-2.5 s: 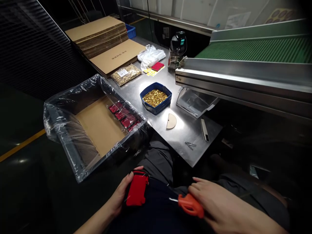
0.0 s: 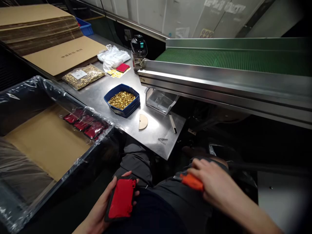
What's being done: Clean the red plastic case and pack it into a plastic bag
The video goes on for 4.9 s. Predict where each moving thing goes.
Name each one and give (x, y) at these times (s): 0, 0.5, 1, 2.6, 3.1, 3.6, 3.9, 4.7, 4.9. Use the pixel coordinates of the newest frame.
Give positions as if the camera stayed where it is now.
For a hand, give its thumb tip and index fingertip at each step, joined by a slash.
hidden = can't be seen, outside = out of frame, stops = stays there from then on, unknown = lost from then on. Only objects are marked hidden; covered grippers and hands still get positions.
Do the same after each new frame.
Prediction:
red plastic case with black edge: (121, 198) (123, 195) (125, 187) (151, 138) stops
orange air blow gun: (193, 182) (194, 145) (190, 135) stops
small clear plastic bag: hidden hidden hidden hidden hidden (155, 98) (161, 99) stops
right hand: (201, 185)/(190, 178) (195, 148)/(194, 141) (192, 139)/(195, 133) (152, 102)/(154, 98) (152, 100)/(155, 100) (153, 99)/(156, 101) (159, 103)/(158, 103) (163, 103)/(163, 103) (165, 103)/(163, 103)

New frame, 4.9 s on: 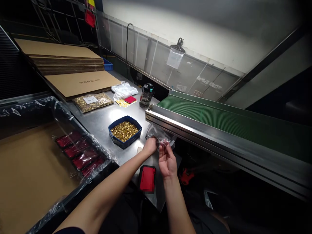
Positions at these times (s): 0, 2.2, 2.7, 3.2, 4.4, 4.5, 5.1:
red plastic case with black edge: (147, 179) (147, 179) (147, 179) (147, 179) (158, 216) (154, 229) outside
small clear plastic bag: (164, 140) outside outside (154, 228) outside outside (143, 226)
right hand: (167, 144)/(165, 143) (188, 226)/(183, 231) (174, 221)/(177, 233) outside outside outside outside

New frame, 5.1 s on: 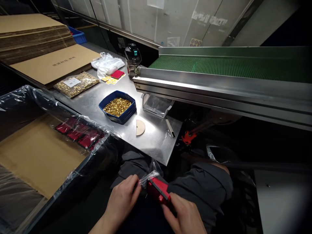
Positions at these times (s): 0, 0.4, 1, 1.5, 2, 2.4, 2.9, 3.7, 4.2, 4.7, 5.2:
red plastic case with black edge: (158, 191) (156, 191) (154, 187) (160, 197) (150, 196) (152, 196) (151, 203) (153, 210) (153, 204) (150, 199) (149, 197)
small clear plastic bag: (150, 177) (153, 178) (153, 179) (158, 197) (147, 193) (147, 198) (149, 206) (158, 216) (158, 205) (151, 195) (149, 189)
left hand: (140, 184)/(138, 189) (147, 188)/(149, 191) (158, 202)/(160, 209) (161, 225)/(167, 186) (146, 213)/(151, 176) (144, 207)/(157, 175) (148, 195)/(157, 183) (154, 226)/(164, 187) (154, 190)/(163, 193) (148, 190)/(150, 180) (140, 168)/(142, 161)
right hand: (165, 205)/(165, 208) (161, 207)/(159, 206) (161, 198)/(159, 202) (173, 187)/(163, 200) (160, 210)/(159, 209) (150, 228)/(144, 221) (159, 229)/(155, 227) (170, 197)/(171, 205) (163, 214)/(163, 183) (155, 195)/(154, 180) (153, 193)/(152, 179)

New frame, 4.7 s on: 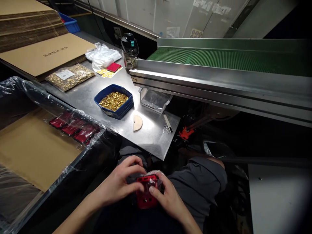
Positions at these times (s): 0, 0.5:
left hand: (145, 183)/(147, 174) (137, 163)/(139, 156)

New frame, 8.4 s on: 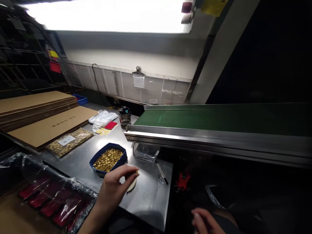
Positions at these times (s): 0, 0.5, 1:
small brass insert: (137, 172) (165, 202) (169, 212)
left hand: (136, 173)/(136, 170) (160, 208)/(169, 205) (169, 215)/(169, 214)

